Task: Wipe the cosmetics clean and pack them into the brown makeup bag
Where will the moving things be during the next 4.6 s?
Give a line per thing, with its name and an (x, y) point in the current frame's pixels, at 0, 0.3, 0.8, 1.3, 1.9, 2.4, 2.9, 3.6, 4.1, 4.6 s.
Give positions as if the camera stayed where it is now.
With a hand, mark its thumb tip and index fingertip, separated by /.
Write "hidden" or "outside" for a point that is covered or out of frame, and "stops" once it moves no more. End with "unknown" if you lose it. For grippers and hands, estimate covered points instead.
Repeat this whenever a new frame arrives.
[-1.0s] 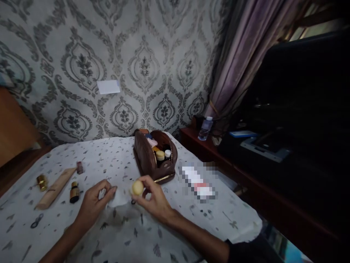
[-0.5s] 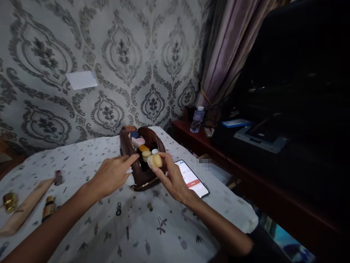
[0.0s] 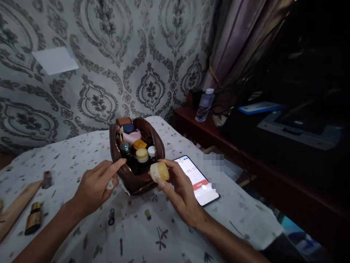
small yellow cream jar: (159, 172) (164, 173) (156, 174) (133, 162) hidden hidden hidden hidden hidden hidden
white wipe: (121, 185) (120, 184) (118, 184) (115, 185) (114, 186) (117, 188) (118, 191) (37, 234) (25, 228) (12, 221)
shiny gold jar: outside outside outside outside outside outside outside outside (15, 202) (36, 195)
left hand: (113, 173)/(126, 160) (115, 173)/(127, 159) (115, 172)/(127, 158) (114, 173)/(126, 160) (113, 175)/(125, 160) (111, 176)/(124, 160) (111, 182)/(123, 165) (27, 228)/(41, 213) outside (16, 218)/(20, 202)
right hand: (159, 180)/(158, 163) (163, 180)/(162, 162) (155, 184)/(156, 161) (134, 166)/(129, 154) (133, 164)/(133, 162) (131, 165)/(134, 166) (140, 194)/(133, 185) (104, 221)/(100, 216) (60, 258)/outside (72, 251)/(59, 230)

